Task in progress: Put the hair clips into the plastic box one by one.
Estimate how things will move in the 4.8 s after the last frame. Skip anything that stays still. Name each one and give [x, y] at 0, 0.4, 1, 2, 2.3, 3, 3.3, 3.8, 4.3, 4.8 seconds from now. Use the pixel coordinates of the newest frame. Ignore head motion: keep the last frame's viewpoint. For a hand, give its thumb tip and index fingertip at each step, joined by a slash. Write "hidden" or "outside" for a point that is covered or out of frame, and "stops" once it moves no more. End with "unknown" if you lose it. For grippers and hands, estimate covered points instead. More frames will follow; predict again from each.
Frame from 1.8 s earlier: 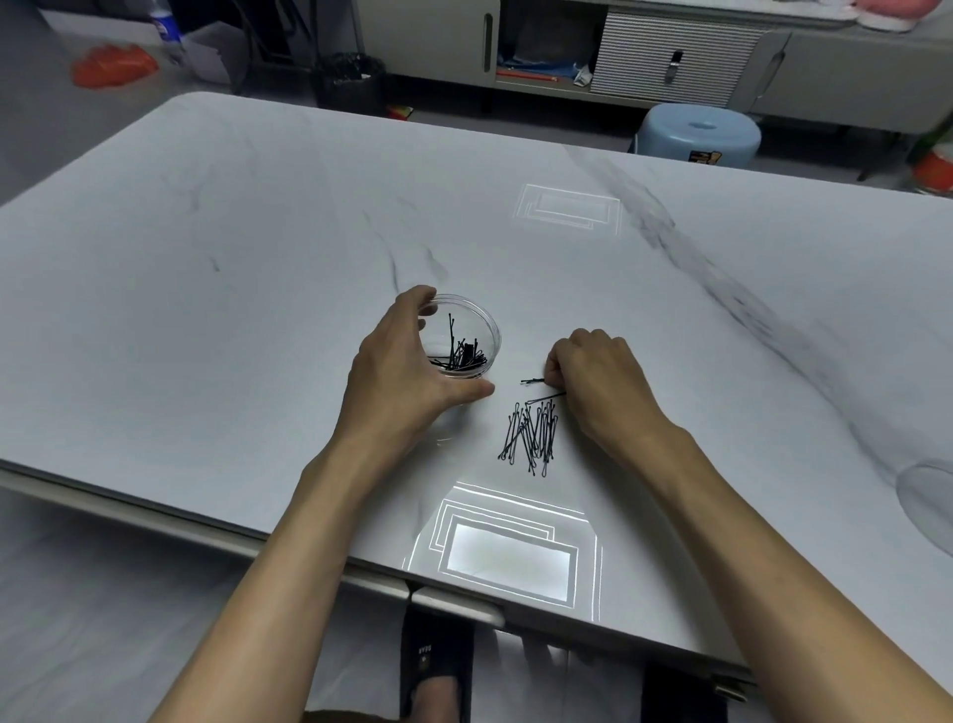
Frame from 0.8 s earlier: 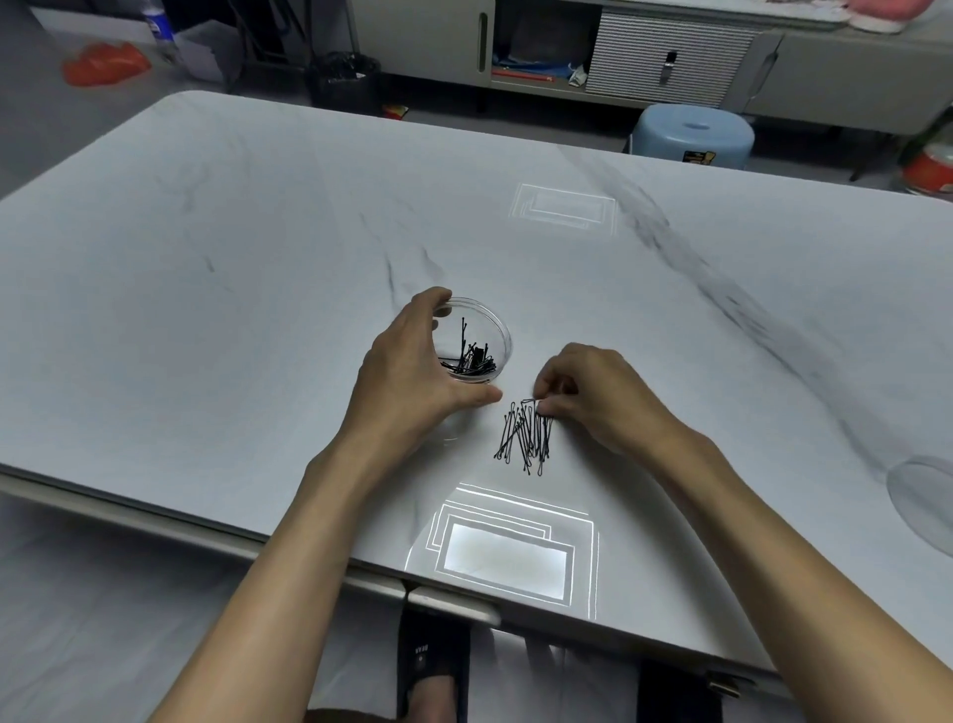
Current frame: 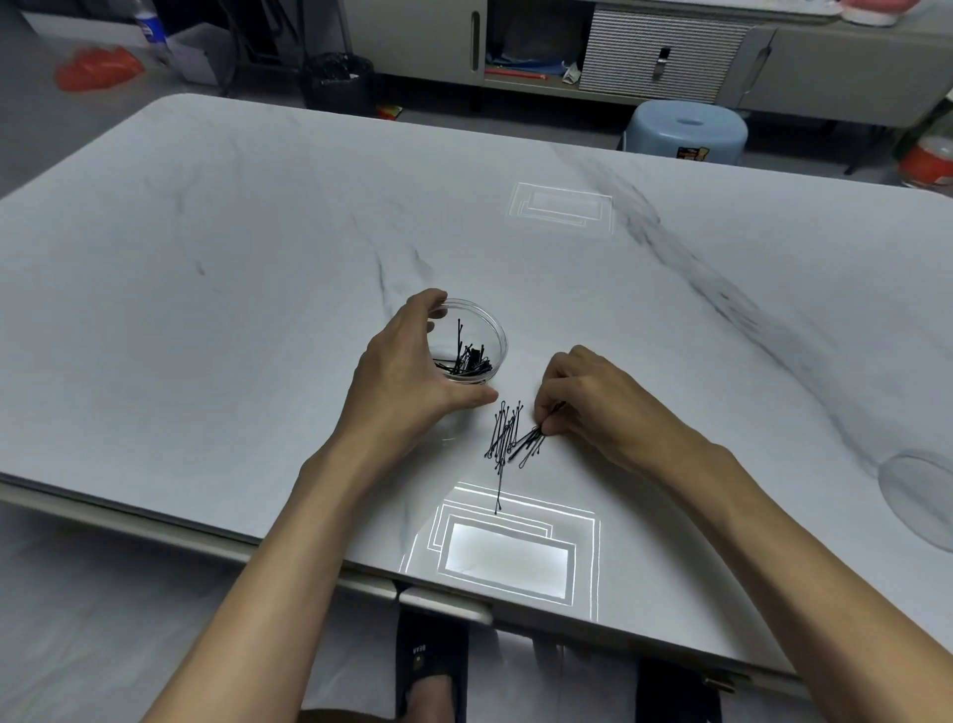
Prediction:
clear round plastic box: [465, 344] [471, 346] [487, 353] [464, 346] [470, 348] [492, 367] [464, 346] [456, 347] [481, 365] [450, 343]
small bunch of black hair clips: [530, 434] [548, 406] [540, 318] hidden hidden hidden hidden hidden hidden hidden
small bunch of black hair clips: hidden [553, 426] [551, 429] [551, 429] [536, 434] [498, 369] hidden hidden hidden hidden
black hair clip: hidden hidden [536, 445] [536, 445] [536, 445] [536, 445] [536, 445] [532, 427] hidden hidden
left hand: [499, 395]/[447, 293] [505, 397]/[454, 296] [522, 411]/[478, 303] [498, 397]/[444, 295] [503, 399]/[451, 298] [525, 419]/[484, 309] [499, 398]/[444, 296] [491, 395]/[436, 298] [512, 418]/[474, 310] [486, 391]/[426, 293]
right hand: [552, 425]/[542, 424] [582, 389]/[573, 396] [566, 326]/[562, 324] [549, 415]/[540, 406] [567, 418]/[551, 425] [501, 340]/[497, 329] [542, 421]/[533, 403] [565, 409]/[560, 414] [495, 356]/[485, 340] [514, 422]/[495, 424]

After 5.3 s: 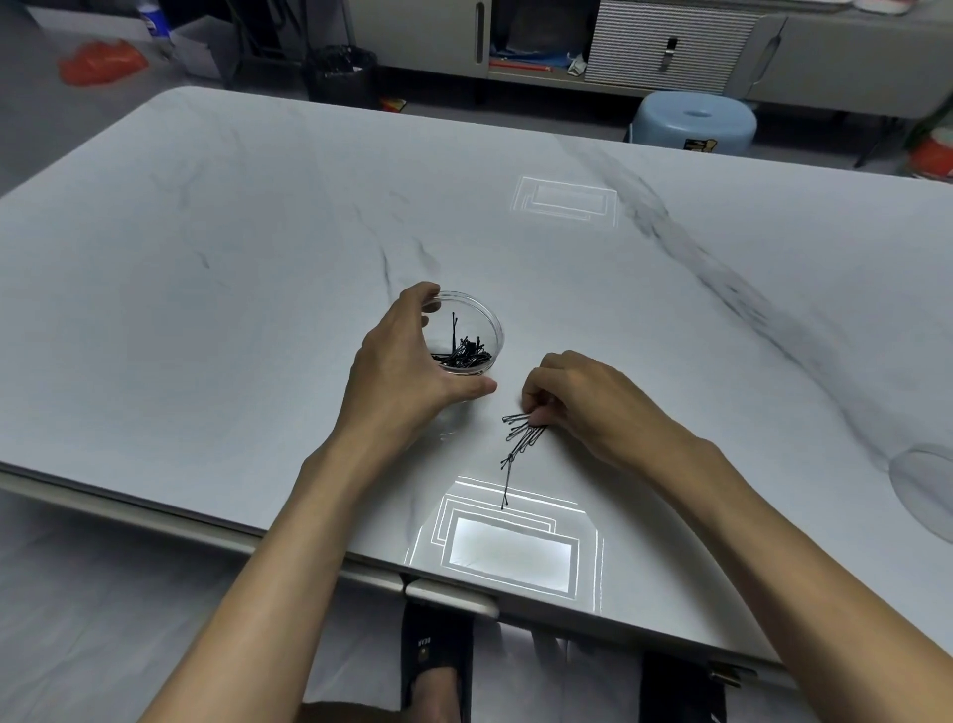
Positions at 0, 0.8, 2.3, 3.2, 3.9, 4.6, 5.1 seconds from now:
clear round plastic box: [462, 335] [489, 350] [474, 340] [470, 340] [483, 345] [471, 332] [477, 335]
small bunch of black hair clips: [520, 419] [495, 343] hidden hidden hidden hidden hidden
black hair clip: hidden [541, 428] [555, 321] hidden hidden hidden hidden
black hair clip: hidden hidden [545, 428] [545, 428] [545, 428] [505, 482] [564, 367]
black hair clip: [506, 483] [506, 483] [506, 483] [506, 483] [506, 483] [505, 481] [562, 368]
left hand: [498, 384]/[439, 286] [519, 407]/[475, 296] [510, 393]/[461, 289] [504, 390]/[451, 288] [515, 400]/[469, 293] [505, 384]/[449, 283] [514, 388]/[460, 286]
right hand: [536, 410]/[531, 410] [519, 341]/[509, 335] [576, 327]/[564, 325] [557, 405]/[533, 409] [544, 356]/[535, 345] [506, 481]/[487, 463] [589, 359]/[588, 364]

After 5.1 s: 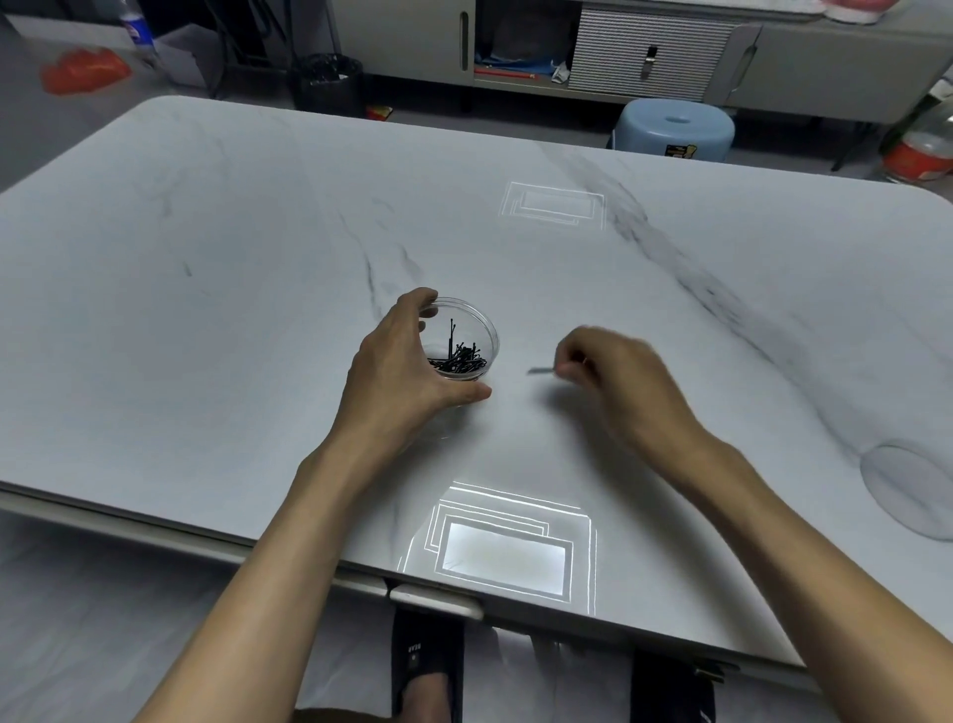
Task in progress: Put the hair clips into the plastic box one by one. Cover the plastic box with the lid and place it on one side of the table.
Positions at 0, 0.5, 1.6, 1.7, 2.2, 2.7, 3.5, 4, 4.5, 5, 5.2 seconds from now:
clear round plastic box: [457, 340] [557, 355] [763, 420] [757, 410] [747, 415] [750, 416] [748, 411] [744, 414] [749, 418] [744, 410] [739, 417]
translucent round lid: [911, 489] [911, 489] [894, 368] [884, 377] [844, 411] [837, 416] [849, 414] [830, 413] [827, 411] [830, 406] [804, 407]
left hand: [494, 392]/[440, 292] [589, 417]/[541, 296] [790, 483]/[749, 359] [793, 472]/[738, 359] [784, 473]/[768, 354] [792, 476]/[779, 366] [791, 470]/[772, 351] [778, 474]/[766, 358] [783, 479]/[776, 363] [780, 466]/[770, 355] [772, 474]/[763, 360]
right hand: [568, 362]/[567, 366] [588, 336]/[579, 323] [865, 382]/[878, 334] [844, 402]/[860, 341] [797, 462]/[784, 338] [799, 469]/[768, 341] [793, 462]/[766, 342] [773, 467]/[758, 355] [780, 413]/[768, 344] [782, 419]/[762, 329] [749, 410]/[760, 352]

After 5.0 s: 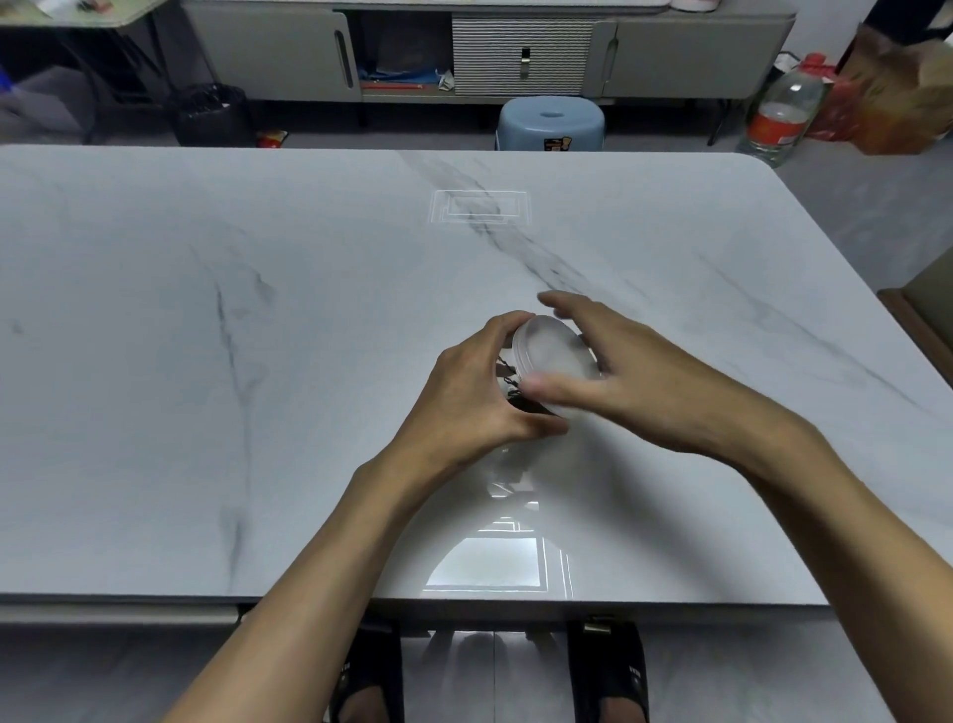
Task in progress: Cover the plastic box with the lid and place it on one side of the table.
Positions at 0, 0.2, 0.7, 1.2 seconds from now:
clear round plastic box: [530, 377] [530, 384] [530, 379] [633, 436]
translucent round lid: [557, 361] [554, 366] [553, 364] [653, 401]
left hand: [563, 422]/[546, 323] [561, 431]/[545, 329] [563, 430]/[547, 330] [603, 506]/[578, 392]
right hand: [529, 379]/[536, 300] [515, 376]/[550, 321] [516, 388]/[535, 330] [636, 435]/[653, 361]

